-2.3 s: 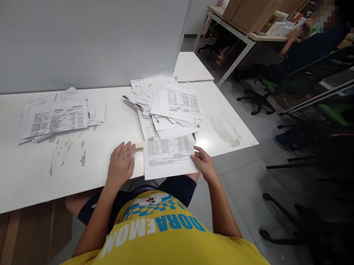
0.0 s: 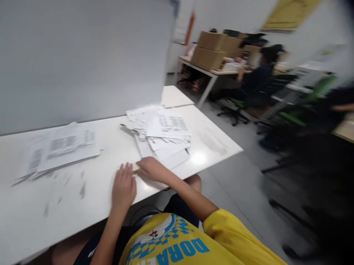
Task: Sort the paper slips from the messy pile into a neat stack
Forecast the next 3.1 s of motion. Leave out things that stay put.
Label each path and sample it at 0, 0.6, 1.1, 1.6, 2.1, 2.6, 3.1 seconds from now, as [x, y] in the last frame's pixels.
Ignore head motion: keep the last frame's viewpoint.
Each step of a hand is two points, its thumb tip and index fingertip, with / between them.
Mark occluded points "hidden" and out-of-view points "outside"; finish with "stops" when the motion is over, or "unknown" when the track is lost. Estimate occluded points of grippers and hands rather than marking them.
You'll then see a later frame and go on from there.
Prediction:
cream stapler: [134, 169] [137, 168] [141, 164] [144, 164] [144, 166] [143, 167] [142, 169]
left hand: [133, 178]/[132, 164] [141, 166]/[136, 164] [142, 166]/[136, 164] [139, 169]/[135, 164] [139, 170]/[134, 166] stops
right hand: [137, 170]/[137, 168] [144, 174]/[142, 168] [145, 170]/[145, 156] [154, 168]/[152, 152] [153, 164]/[149, 156] [152, 165]/[149, 158] [152, 165]/[148, 160]

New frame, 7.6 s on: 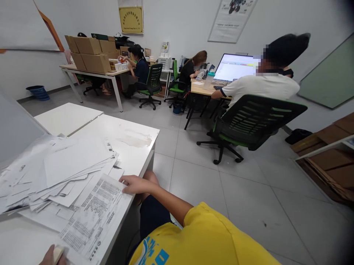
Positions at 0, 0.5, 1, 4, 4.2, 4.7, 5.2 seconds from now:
paper slips with printed tables: [94, 217] [96, 222] [93, 228] outside stops
blank white paper slips: [76, 158] [76, 158] [76, 158] [96, 162] [89, 164] [106, 187] [122, 186]
right hand: [124, 192]/[118, 187] [120, 197]/[115, 191] [124, 194]/[117, 189] [124, 159]/[125, 151] [116, 160]/[119, 154] [134, 169]/[132, 162] [133, 167]/[137, 166]

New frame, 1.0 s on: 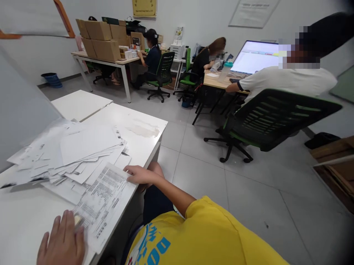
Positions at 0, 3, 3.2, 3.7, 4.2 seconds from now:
paper slips with printed tables: [103, 202] outside stops
blank white paper slips: [88, 142] [106, 146] [101, 147] [116, 168] [131, 169]
right hand: [131, 177]/[125, 172] [132, 146]/[134, 139] [125, 146]/[128, 140] [142, 155]/[140, 149] [141, 153]/[145, 153]

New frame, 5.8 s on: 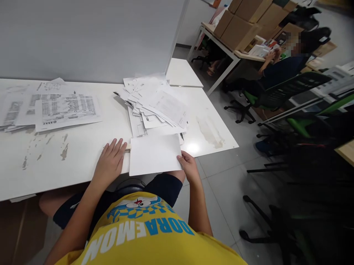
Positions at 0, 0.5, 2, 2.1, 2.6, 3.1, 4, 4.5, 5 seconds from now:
cream stapler: [127, 147] [128, 147] [113, 147] stops
blank white paper slips: [155, 154] [152, 156] [41, 98] [35, 102] [62, 80] stops
faintly printed paper slips: [169, 107] [169, 107] [169, 107] [169, 107] [169, 107] [164, 99] [169, 102] [139, 125] [139, 128]
left hand: [122, 157]/[127, 144] [121, 158]/[128, 143] [50, 115]/[32, 104] [33, 115]/[9, 103] [67, 120]/[62, 112] [51, 117]/[49, 115] unknown
right hand: [177, 155]/[174, 153] [174, 156]/[171, 154] [171, 140]/[168, 135] [175, 139]/[174, 135] [164, 116]/[168, 110] [167, 112]/[168, 112] [171, 119]/[167, 117] [153, 144]/[147, 140] [162, 143]/[162, 132]

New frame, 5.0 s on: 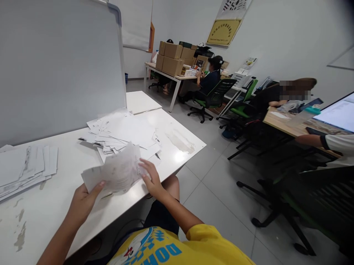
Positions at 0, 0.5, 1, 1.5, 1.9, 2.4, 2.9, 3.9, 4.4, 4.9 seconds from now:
cream stapler: [88, 204] [88, 204] [88, 204] [88, 204] [88, 204] [88, 204] [97, 197] [109, 188] [107, 190] [111, 189]
faintly printed paper slips: [113, 171] [130, 183] [135, 187] [128, 190] [125, 183] [129, 180] [136, 181] [140, 184] [136, 188] [137, 187]
left hand: [104, 180]/[101, 177] [115, 195]/[115, 188] [115, 203]/[120, 192] [113, 196]/[108, 190] [112, 194]/[92, 186] [108, 197]/[94, 185] [107, 194]/[108, 182] [105, 193]/[106, 184] [105, 194]/[108, 186] [104, 197]/[111, 188]
right hand: [143, 173]/[139, 163] [152, 165]/[153, 158] [154, 172]/[154, 171] [152, 170]/[152, 167] [150, 170]/[149, 168] [154, 170]/[153, 167] [160, 175]/[158, 171] [163, 180]/[161, 177] [159, 180]/[157, 177] [159, 180]/[157, 177]

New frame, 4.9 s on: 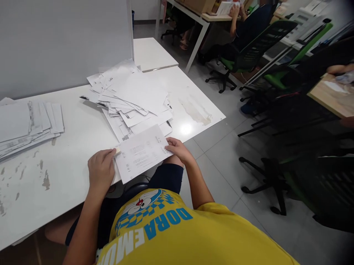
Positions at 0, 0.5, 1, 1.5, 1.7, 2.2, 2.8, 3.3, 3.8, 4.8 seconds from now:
cream stapler: [117, 152] [116, 154] [111, 157] [106, 160] stops
faintly printed paper slips: [142, 152] [147, 145] [116, 148] outside outside stops
paper slips with dark print and stamp: hidden hidden [140, 93] [140, 93] [140, 93] [142, 90] [137, 81] [141, 79] [122, 102] [125, 96]
left hand: [110, 158]/[116, 150] [113, 163]/[116, 153] [90, 174]/[76, 159] outside outside outside outside [44, 142]/[43, 130] [107, 104]/[85, 85] [110, 103]/[105, 92]
right hand: [165, 147]/[163, 144] [170, 145]/[169, 140] [142, 148]/[141, 138] [133, 111]/[136, 99] [136, 112]/[135, 104] [138, 108]/[146, 101] [154, 98]/[152, 97] [149, 103]/[149, 97] [139, 109]/[139, 98] [137, 109]/[135, 103]

